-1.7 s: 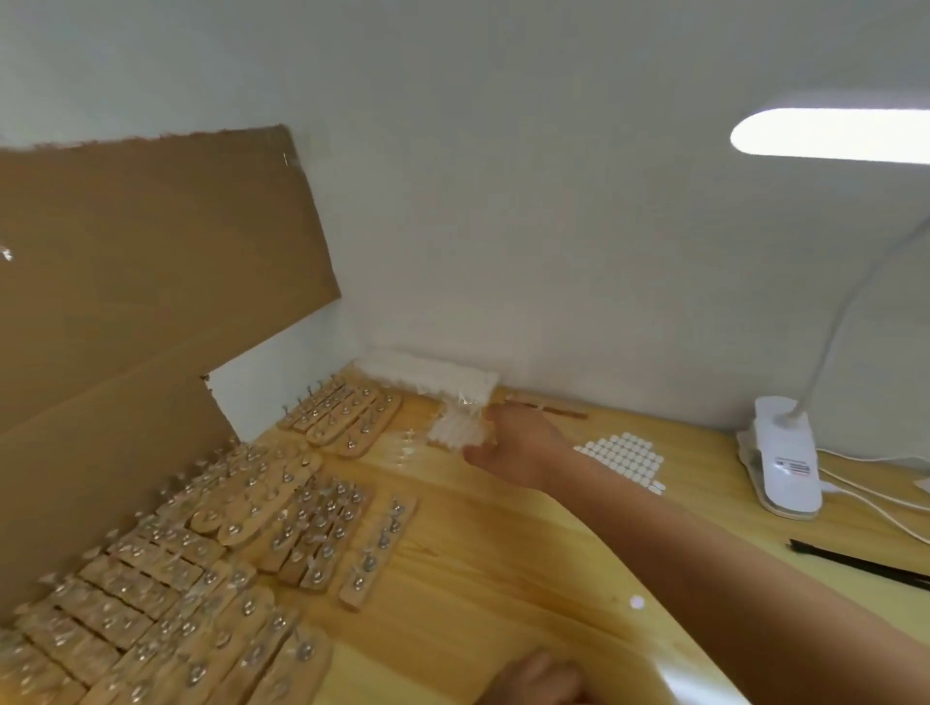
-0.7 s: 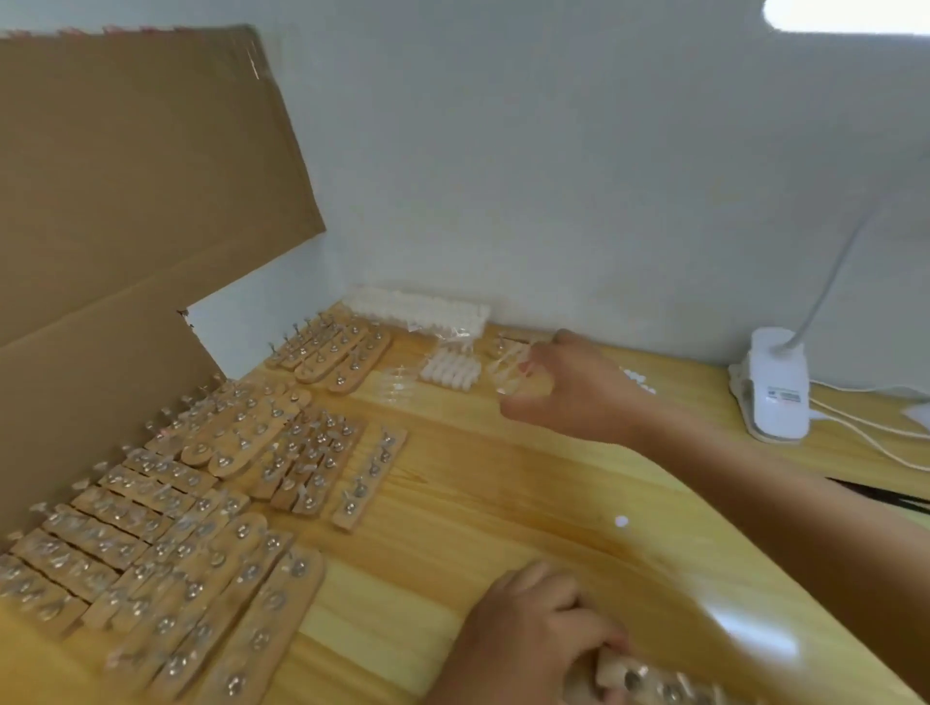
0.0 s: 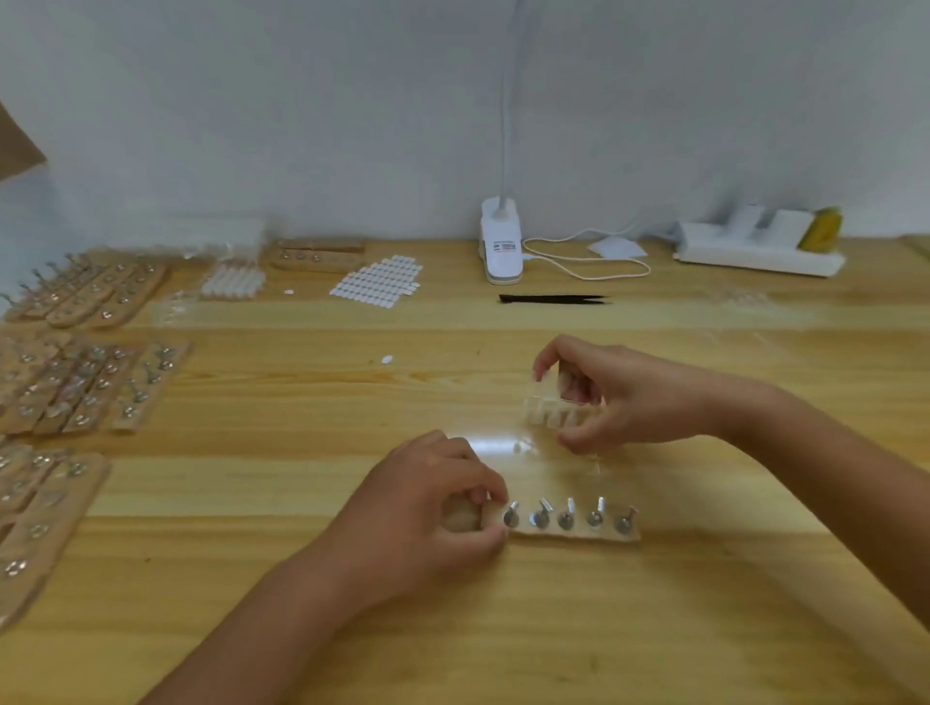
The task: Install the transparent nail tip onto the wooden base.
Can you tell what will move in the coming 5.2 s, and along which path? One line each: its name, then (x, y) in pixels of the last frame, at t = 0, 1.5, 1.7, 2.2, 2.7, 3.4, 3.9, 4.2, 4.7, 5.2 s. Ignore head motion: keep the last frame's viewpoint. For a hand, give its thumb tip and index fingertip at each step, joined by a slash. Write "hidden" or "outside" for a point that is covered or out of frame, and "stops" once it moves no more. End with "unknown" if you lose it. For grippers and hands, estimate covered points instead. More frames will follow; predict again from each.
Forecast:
clear nail tip strip: (559, 413) (500, 420) (512, 418) (506, 417) (514, 422) (502, 423) stops
transparent nail tip: hidden hidden hidden hidden (557, 403) (558, 487) (518, 497) stops
left hand: (512, 523)/(519, 503) (530, 519)/(529, 503) (542, 540)/(528, 439) (537, 543)/(520, 418) (536, 541)/(519, 420) (522, 527)/(522, 497) (518, 531)/(519, 498) (521, 534)/(519, 501) (520, 533)/(520, 497) (520, 516)/(520, 494)
right hand: (554, 439)/(531, 382) (542, 424)/(534, 420) (543, 416)/(533, 411) (539, 421)/(533, 407) (560, 409)/(576, 409) (558, 528)/(560, 479) (508, 518)/(516, 480) (504, 517)/(517, 488) (502, 513)/(523, 506) (518, 473)/(511, 485)

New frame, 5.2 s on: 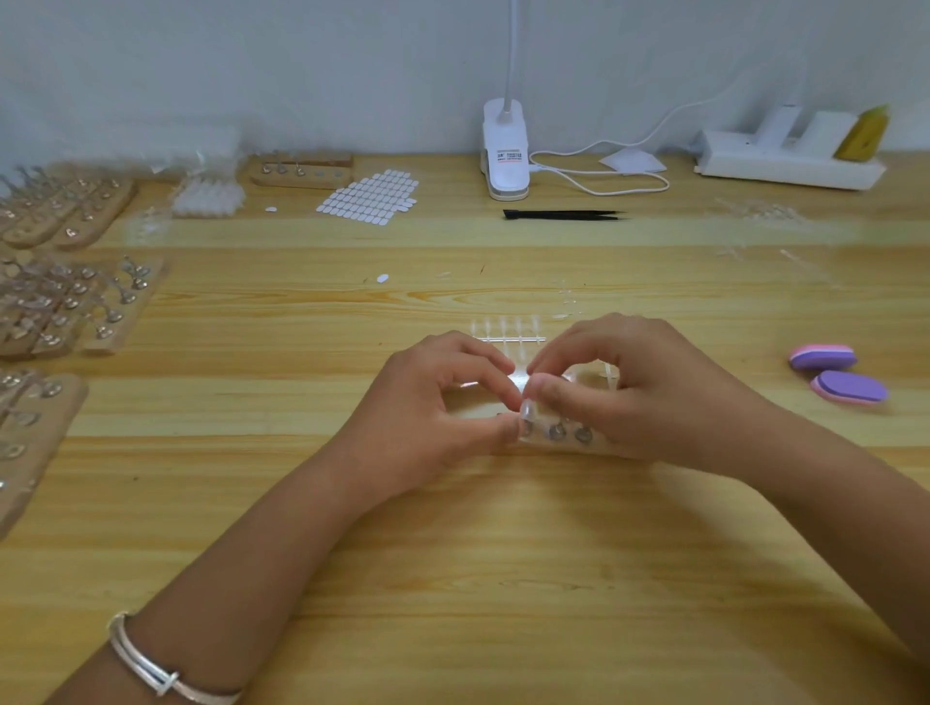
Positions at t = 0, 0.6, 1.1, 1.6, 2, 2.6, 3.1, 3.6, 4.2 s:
transparent nail tip: hidden hidden hidden hidden hidden hidden (555, 346) (560, 410) (560, 411)
left hand: (528, 429)/(529, 407) (532, 427)/(534, 412) (534, 428)/(536, 411) (531, 425)/(529, 401) (534, 428)/(523, 349) (534, 433)/(523, 350) (535, 434)/(520, 346) (533, 432)/(519, 339) (533, 430)/(519, 350)
right hand: (528, 381)/(519, 396) (517, 390)/(526, 403) (508, 394)/(528, 410) (544, 307)/(541, 316) (509, 363)/(512, 333) (518, 342)/(522, 334) (560, 350)/(569, 339) (577, 427)/(565, 392) (570, 432)/(560, 390)

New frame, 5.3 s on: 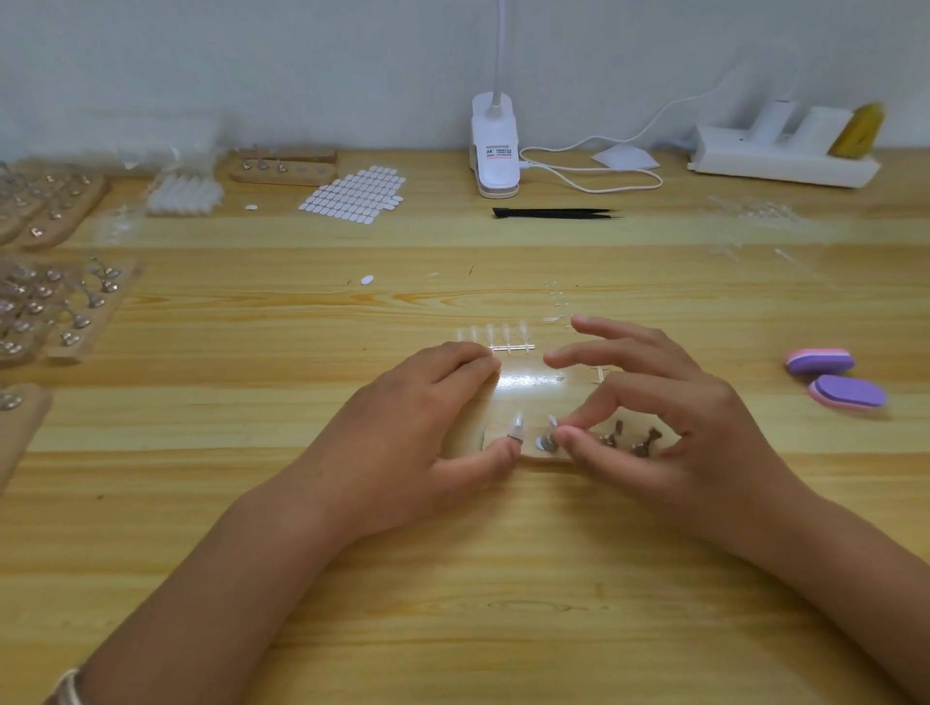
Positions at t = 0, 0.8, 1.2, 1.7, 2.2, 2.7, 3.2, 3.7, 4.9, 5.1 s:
thin empty plastic sprue: (600, 374) (600, 374) (600, 374) (600, 374) (600, 374) (600, 374) (600, 374) (586, 375) (546, 322) (631, 274)
transparent nail tip: hidden hidden hidden (511, 337) (579, 415) (582, 423) stops
left hand: (522, 446)/(506, 354) (522, 452)/(505, 319) (524, 452)/(491, 297) (521, 445)/(500, 319) (521, 449)/(503, 329) (521, 453)/(502, 330) (520, 452)/(502, 333) (511, 448)/(475, 396) (516, 453)/(488, 392) (511, 452)/(485, 391)
right hand: (557, 431)/(569, 437) (497, 373)/(495, 347) (496, 340)/(495, 339) (514, 345)/(529, 342) (578, 449)/(580, 387) (570, 449)/(571, 406) (566, 451)/(590, 446) (594, 360)/(590, 356) (573, 307)/(561, 300) (619, 281)/(613, 273)

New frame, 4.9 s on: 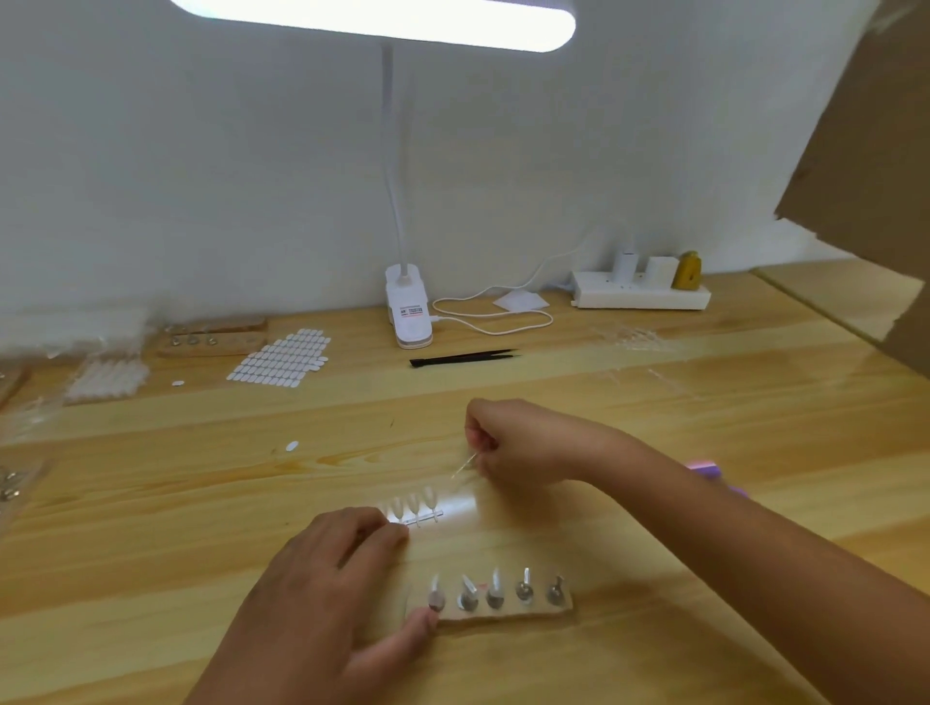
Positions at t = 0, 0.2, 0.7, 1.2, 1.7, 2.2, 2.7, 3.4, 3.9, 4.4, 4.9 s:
clear nail tip strip: (413, 516) (413, 515) (418, 511) (417, 513) (417, 520) (417, 520) (417, 520) (363, 546) (378, 542) (385, 539) (410, 531)
thin empty plastic sprue: (465, 465) (531, 413) hidden hidden hidden hidden hidden hidden hidden hidden hidden
transparent nail tip: hidden hidden hidden hidden hidden hidden hidden hidden hidden (392, 522) (527, 564)
left hand: (435, 625)/(411, 553) (432, 624)/(408, 552) (434, 618)/(406, 555) (437, 612)/(423, 517) (460, 611)/(460, 552) (489, 607)/(464, 581) (472, 597)/(470, 596) (366, 561)/(373, 541) (373, 557)/(386, 545) (370, 558)/(381, 551) (381, 560)/(382, 556)
right hand: (487, 448)/(474, 444) (522, 420)/(514, 416) (604, 351)/(587, 344) (535, 444)/(513, 443) (490, 588)/(488, 584) (490, 608)/(490, 580) (491, 605)/(490, 582) (391, 557)/(378, 526) (380, 522)/(380, 521) (400, 518)/(408, 514) (535, 596)/(535, 558)

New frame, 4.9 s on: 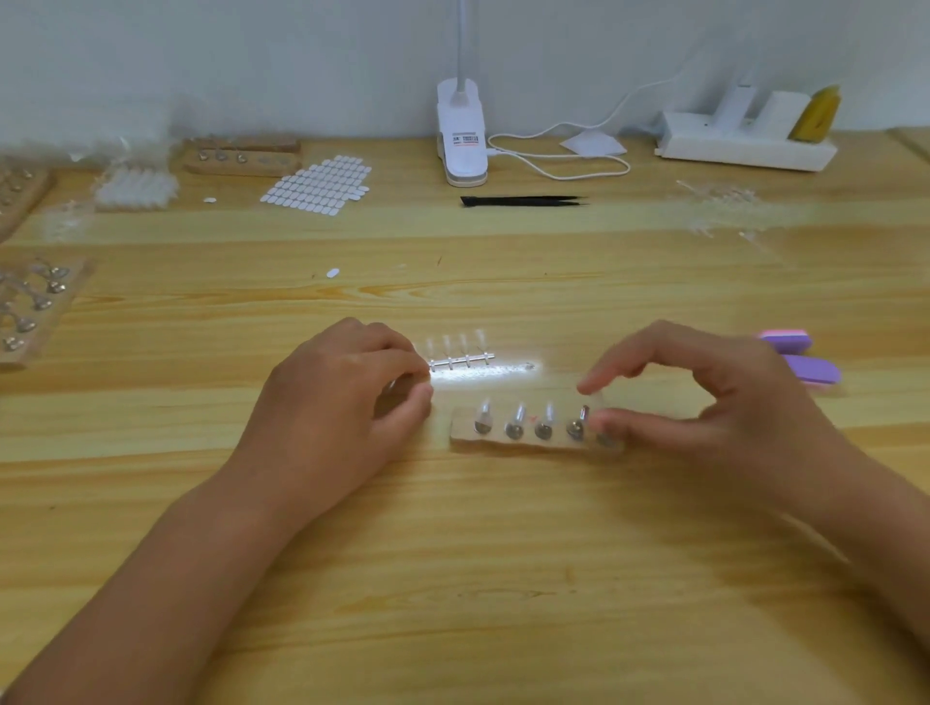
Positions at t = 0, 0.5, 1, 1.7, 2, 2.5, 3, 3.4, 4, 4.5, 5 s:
clear nail tip strip: (459, 359) (459, 359) (459, 359) (455, 358) (452, 359) (399, 374) (403, 361) (408, 358) (448, 351) stops
transparent nail tip: hidden hidden hidden hidden hidden hidden hidden (421, 350) (607, 364) (614, 413) (614, 416)
left hand: (428, 382)/(428, 381) (423, 386)/(428, 379) (424, 385)/(429, 378) (424, 385)/(433, 342) (420, 387)/(417, 361) (402, 374)/(423, 357) (385, 372)/(421, 363) (394, 372)/(416, 369) (400, 374)/(412, 378) stops
right hand: (593, 428)/(598, 393) (582, 433)/(585, 397) (581, 432)/(578, 398) (561, 420)/(588, 420) (481, 338)/(477, 329) (415, 372)/(418, 368) (418, 358)/(414, 354) (425, 350)/(427, 348) (617, 376)/(625, 365) (627, 433)/(613, 346) (629, 434)/(627, 392)

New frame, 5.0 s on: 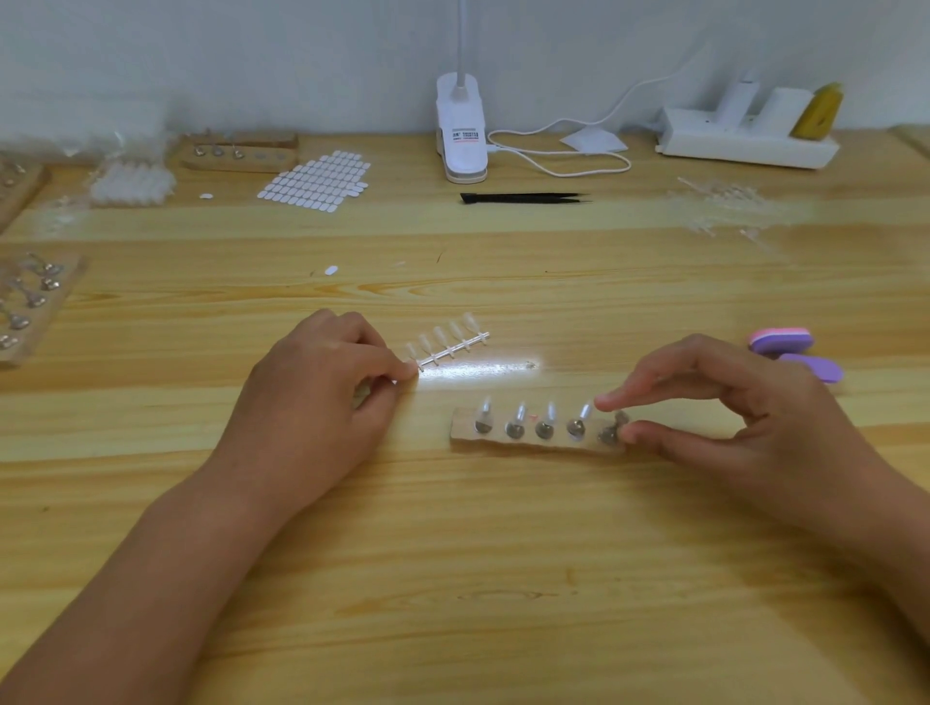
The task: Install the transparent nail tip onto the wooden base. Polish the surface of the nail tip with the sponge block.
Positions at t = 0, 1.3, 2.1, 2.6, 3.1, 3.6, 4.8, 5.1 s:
clear nail tip strip: (452, 349) (453, 349) (452, 350) (452, 349) (452, 351) (450, 340) (464, 290) (464, 290)
wooden base with five metal stands: (541, 435) (541, 435) (541, 435) (541, 435) (541, 435) (541, 435) (558, 442) (556, 440)
pink and purple sponge block: (780, 340) (780, 340) (780, 340) (780, 340) (780, 340) hidden (765, 320) (735, 269)
left hand: (405, 374)/(414, 376) (401, 375)/(413, 376) (403, 376)/(414, 376) (398, 376)/(413, 376) (401, 378)/(413, 376) (390, 375)/(409, 370) (535, 445)/(520, 421) (509, 441)/(510, 431)
right hand: (631, 434)/(630, 391) (614, 422)/(650, 431) (614, 422)/(646, 440) (608, 410)/(642, 446) (617, 403)/(644, 441) (611, 307)/(646, 359) (761, 332)/(767, 332) (716, 284)/(717, 269)

